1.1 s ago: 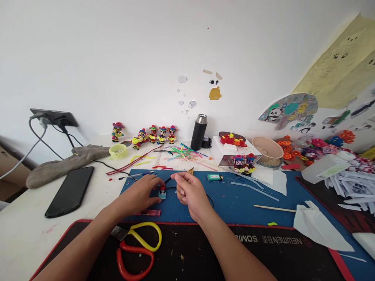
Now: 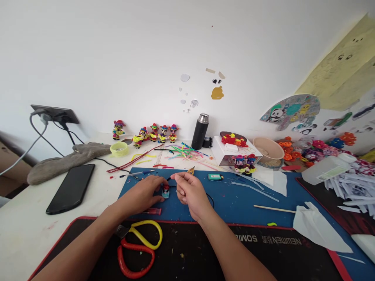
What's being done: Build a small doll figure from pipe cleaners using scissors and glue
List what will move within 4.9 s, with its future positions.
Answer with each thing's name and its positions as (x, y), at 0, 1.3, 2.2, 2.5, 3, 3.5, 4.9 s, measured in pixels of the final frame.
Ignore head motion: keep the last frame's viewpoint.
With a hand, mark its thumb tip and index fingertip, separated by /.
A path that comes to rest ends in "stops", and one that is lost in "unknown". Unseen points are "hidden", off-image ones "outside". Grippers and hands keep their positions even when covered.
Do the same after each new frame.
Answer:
left hand: (161, 197)/(167, 187) (141, 168)/(142, 167) (141, 169)/(141, 170) (147, 172)/(146, 177) (147, 173)/(146, 178) (145, 178)/(146, 178) (159, 174)/(160, 173)
right hand: (174, 174)/(172, 178) (174, 174)/(172, 178) (171, 176)/(169, 181) (170, 176)/(168, 181) (168, 178)/(167, 183) (165, 181)/(165, 186) (168, 181)/(166, 185)

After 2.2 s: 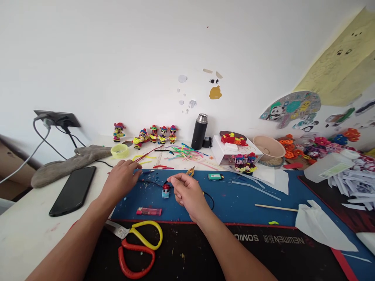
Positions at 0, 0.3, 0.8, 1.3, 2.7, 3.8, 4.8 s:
long light blue pipe cleaners: hidden hidden hidden hidden hidden (79, 204) (84, 215)
left hand: (141, 170)/(141, 171) (146, 173)/(146, 178) (147, 174)/(146, 180) (145, 179)/(146, 179) (158, 175)/(160, 174) (149, 174)/(153, 177) (99, 195)/(91, 205)

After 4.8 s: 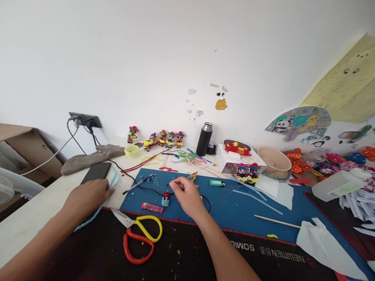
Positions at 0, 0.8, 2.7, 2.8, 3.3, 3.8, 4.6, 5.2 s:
long light blue pipe cleaners: (101, 201) (130, 179) (182, 173) (183, 171) (165, 136) (187, 145) (172, 154) (161, 161)
long dark red pipe cleaners: (146, 162) (146, 162) (146, 162) (146, 162) (146, 162) (146, 162) (146, 162) (172, 163)
left hand: (112, 187)/(104, 195) (135, 172)/(129, 179) (145, 175)/(137, 180) (144, 172)/(136, 178) (146, 147)/(139, 152) (168, 153)/(161, 155) unknown
right hand: (171, 182)/(170, 187) (171, 183)/(169, 187) (194, 165)/(190, 173) (196, 164)/(189, 169) (195, 165)/(188, 170) (184, 170)/(176, 175) (180, 174)/(173, 178) (184, 171)/(176, 174)

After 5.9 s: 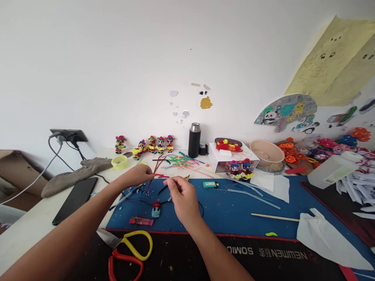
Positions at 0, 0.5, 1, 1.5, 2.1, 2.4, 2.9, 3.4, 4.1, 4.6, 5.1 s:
long light blue pipe cleaners: (130, 169) (130, 169) (130, 169) (124, 177) (124, 176) (120, 173) (115, 168) (107, 167) (120, 170) (124, 168) (131, 166)
long dark red pipe cleaners: (155, 170) (124, 163) (122, 166) (119, 171) stops
left hand: (152, 177)/(148, 182) (118, 173)/(112, 177) unknown
right hand: (168, 179)/(162, 184) (164, 183)/(159, 188) (161, 187)/(156, 191) (159, 189)/(155, 195) (155, 195)/(152, 199) (151, 201)/(148, 205) (149, 205)/(147, 209) (147, 209)/(147, 212) (146, 211)/(148, 213) (144, 213)/(147, 215) (144, 214)/(146, 216)

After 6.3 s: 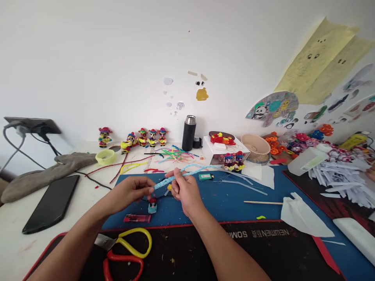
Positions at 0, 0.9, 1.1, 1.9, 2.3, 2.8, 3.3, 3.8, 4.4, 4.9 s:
long light blue pipe cleaners: (179, 176) (171, 173) (170, 172) (166, 173) (157, 184) (159, 186) (160, 192) (159, 197) (112, 145) (128, 154)
left hand: (157, 189)/(155, 193) (141, 180)/(135, 187) (140, 178)/(132, 185) (141, 177)/(137, 180) (155, 199)/(162, 185) (155, 186)/(157, 194) (161, 192)/(164, 199) (171, 202)/(175, 197) (105, 155)/(104, 163) (118, 159)/(117, 162)
right hand: (174, 166)/(166, 177) (187, 159)/(175, 168) (192, 157)/(178, 165) (194, 157)/(179, 165) (191, 158)/(180, 167) (181, 161)/(172, 173) (185, 160)/(174, 169) (184, 161)/(173, 171) (179, 163)/(168, 175) (176, 166)/(163, 179)

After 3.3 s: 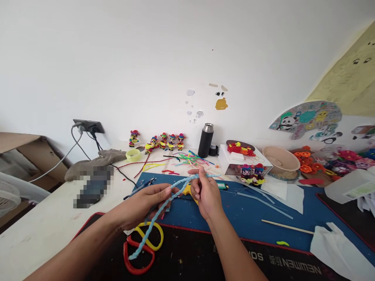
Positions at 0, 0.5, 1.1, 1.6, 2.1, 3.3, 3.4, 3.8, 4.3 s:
long light blue pipe cleaners: (178, 187) (177, 191) (141, 145) (151, 154) (149, 160) (136, 164) stops
left hand: (176, 191)/(178, 198) (184, 201)/(188, 198) (134, 153)/(133, 160) (143, 158)/(141, 160) (143, 160)/(141, 156) (166, 211)/(170, 200) (167, 211)/(171, 200) (172, 208)/(173, 199) (173, 205)/(175, 197)
right hand: (200, 165)/(189, 173) (199, 166)/(188, 174) (194, 167)/(183, 177) (191, 169)/(179, 180) (196, 167)/(184, 176) (184, 173)/(175, 184) stops

